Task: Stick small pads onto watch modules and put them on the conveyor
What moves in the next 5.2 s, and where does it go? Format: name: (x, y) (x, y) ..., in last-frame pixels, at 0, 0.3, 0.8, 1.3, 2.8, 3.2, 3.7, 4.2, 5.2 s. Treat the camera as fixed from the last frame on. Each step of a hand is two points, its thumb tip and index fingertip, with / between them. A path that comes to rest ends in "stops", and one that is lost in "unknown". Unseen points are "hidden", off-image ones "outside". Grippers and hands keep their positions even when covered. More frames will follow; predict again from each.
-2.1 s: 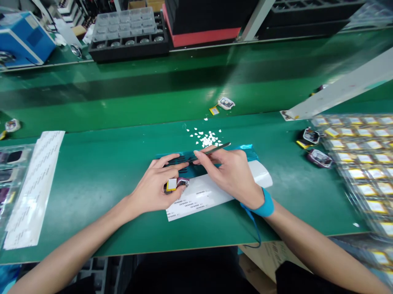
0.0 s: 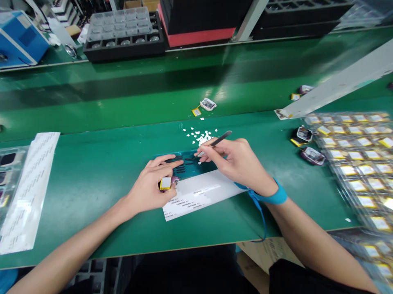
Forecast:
metal tweezers: (214, 143) (212, 144) (227, 135) (214, 152) (202, 201) (198, 202) (201, 188) (203, 182) (204, 192)
purple watch module with battery: (173, 180) (176, 182) (177, 183) (177, 183) (153, 162) (155, 164) (159, 163) (157, 164) (131, 117)
left hand: (173, 182)/(173, 187) (172, 184)/(176, 186) (173, 185)/(175, 187) (173, 184)/(175, 186) (170, 163)/(155, 170) (171, 165)/(157, 171) (170, 165)/(166, 157) (170, 164)/(165, 158) (148, 110)/(147, 100)
right hand: (201, 148)/(200, 159) (199, 149)/(198, 156) (210, 140)/(207, 151) (202, 156)/(197, 161) (191, 194)/(181, 189) (190, 195)/(179, 191) (192, 184)/(174, 178) (192, 180)/(175, 176) (190, 184)/(185, 178)

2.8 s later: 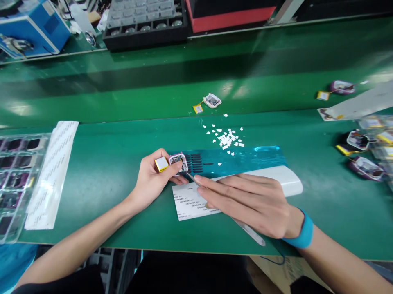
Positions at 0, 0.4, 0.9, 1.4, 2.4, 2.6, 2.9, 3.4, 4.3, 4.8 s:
metal tweezers: (226, 209) (222, 208) (227, 194) (228, 187) (230, 199) (229, 205) (227, 200) (224, 193) (223, 178) (221, 192)
purple watch module with battery: (178, 162) (180, 164) (182, 162) (180, 163) (151, 108) (146, 101) stops
white watch module with battery: (212, 100) (212, 100) (212, 100) (212, 100) (212, 100) (212, 100) (195, 95) (197, 177) (194, 181) (196, 182)
left hand: (190, 162)/(172, 168) (190, 164)/(174, 169) (188, 164)/(184, 155) (188, 163)/(182, 156) (166, 103)/(164, 91) (188, 101)/(192, 96) (194, 94)/(183, 101) (197, 176)/(205, 166) (196, 179)/(206, 173) (199, 181)/(208, 175)
right hand: (213, 199)/(201, 192) (211, 200)/(198, 193) (214, 188)/(196, 179) (213, 183)/(196, 177) (214, 188)/(207, 180) (212, 191)/(204, 184) (230, 166)/(217, 167) (210, 180)/(204, 172) (206, 176)/(206, 173) (223, 172)/(204, 167)

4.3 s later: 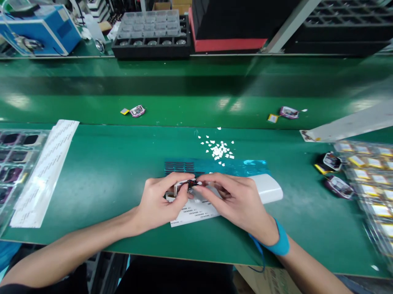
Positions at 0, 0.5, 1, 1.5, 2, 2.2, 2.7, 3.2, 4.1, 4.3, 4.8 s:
metal tweezers: (212, 186) (209, 199) (213, 201) (233, 161) (212, 200) (207, 207) (196, 210) (222, 182) (276, 210) (244, 210) (243, 209)
white watch module with battery: (185, 187) (186, 188) (187, 189) (186, 187) (185, 185) (185, 185) (183, 190) (190, 192) (192, 213) (193, 209) (194, 209)
left hand: (187, 185)/(197, 180) (190, 187)/(198, 182) (198, 186)/(200, 184) (199, 186)/(197, 181) (196, 186)/(189, 176) (194, 187)/(187, 177) (188, 186)/(184, 187) (194, 194)/(194, 186) (197, 217)/(201, 217) (198, 208)/(199, 209) (198, 208)/(202, 209)
right hand: (196, 183)/(197, 180) (213, 180)/(196, 175) (213, 184)/(195, 176) (236, 158)/(227, 143) (221, 183)/(198, 177) (217, 188)/(195, 178) (206, 192)/(184, 177) (192, 185)/(195, 190) (268, 193)/(235, 210) (244, 199)/(227, 211) (236, 200)/(223, 219)

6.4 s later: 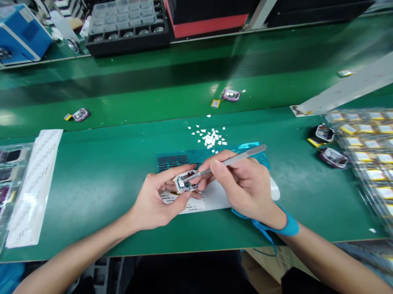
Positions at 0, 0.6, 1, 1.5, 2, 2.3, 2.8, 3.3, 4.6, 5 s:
metal tweezers: (225, 163) (265, 180) (228, 156) (225, 157) (230, 167) (241, 177) (230, 208) (212, 205) (222, 204) (224, 210)
white watch module with battery: (187, 181) (184, 180) (182, 172) (190, 178) (193, 181) (161, 148) (172, 159) (164, 159) (168, 166) (170, 168)
thin black adhesive strip: hidden hidden hidden hidden hidden (197, 142) (179, 164) (169, 169) (172, 177) hidden
left hand: (192, 194)/(197, 169) (184, 179)/(193, 166) (179, 171)/(182, 174) (183, 177)/(196, 173) (187, 180)/(194, 181) (164, 156)/(172, 154) (173, 159)/(171, 166) (170, 161)/(159, 169) (175, 169)/(165, 173) (176, 172)/(166, 177)
right hand: (208, 164)/(200, 177) (223, 174)/(206, 175) (213, 155)/(212, 173) (210, 160)/(208, 172) (216, 163)/(202, 162) (218, 166)/(205, 159) (214, 197)/(193, 191) (200, 196)/(186, 190) (201, 190)/(190, 187) (206, 193)/(190, 192)

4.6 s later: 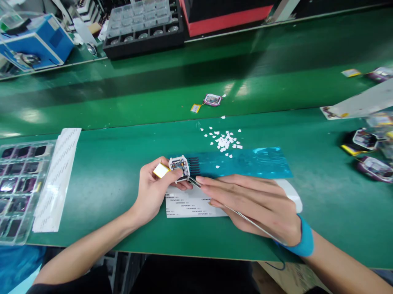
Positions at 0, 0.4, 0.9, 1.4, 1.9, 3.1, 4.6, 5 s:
metal tweezers: (238, 212) (239, 219) (240, 219) (241, 209) (252, 207) (299, 248) (230, 217) (222, 216)
white watch module with battery: (180, 168) (181, 170) (181, 170) (185, 168) (183, 162) (125, 117) stops
purple watch module with battery: (212, 100) (212, 100) (212, 100) (212, 100) (212, 100) (183, 118) (188, 194) (190, 199)
left hand: (187, 171)/(176, 175) (187, 174)/(177, 179) (189, 176)/(177, 179) (195, 171)/(183, 176) (191, 166)/(184, 165) (193, 111)/(182, 113) (192, 189)/(202, 185) (201, 196)/(203, 196)
right hand: (214, 195)/(202, 191) (219, 198)/(202, 196) (219, 199)/(200, 198) (218, 191)/(206, 191) (225, 186)/(211, 185) (277, 229)/(232, 192) (210, 192)/(201, 187) (217, 193)/(203, 183)

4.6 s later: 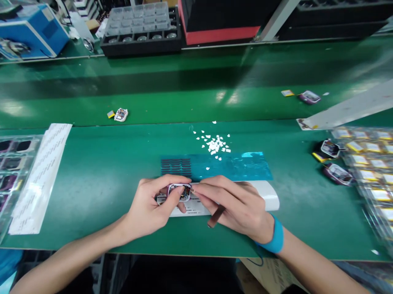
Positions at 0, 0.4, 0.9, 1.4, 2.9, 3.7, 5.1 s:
metal tweezers: (217, 215) (210, 214) (210, 213) (218, 186) (208, 223) (240, 187) (216, 177)
purple watch module with battery: (179, 193) (181, 197) (180, 194) (179, 191) (179, 195) (187, 198) (197, 200)
left hand: (184, 188)/(192, 185) (192, 195)/(193, 195) (192, 194)/(192, 190) (189, 189)/(189, 187) (181, 194)/(180, 197) (193, 196)/(196, 194) (190, 201)/(203, 197)
right hand: (200, 192)/(191, 187) (206, 192)/(194, 183) (203, 191)/(192, 184) (224, 170)/(204, 154) (202, 195)/(182, 186) (220, 176)/(202, 188) (207, 174)/(209, 186)

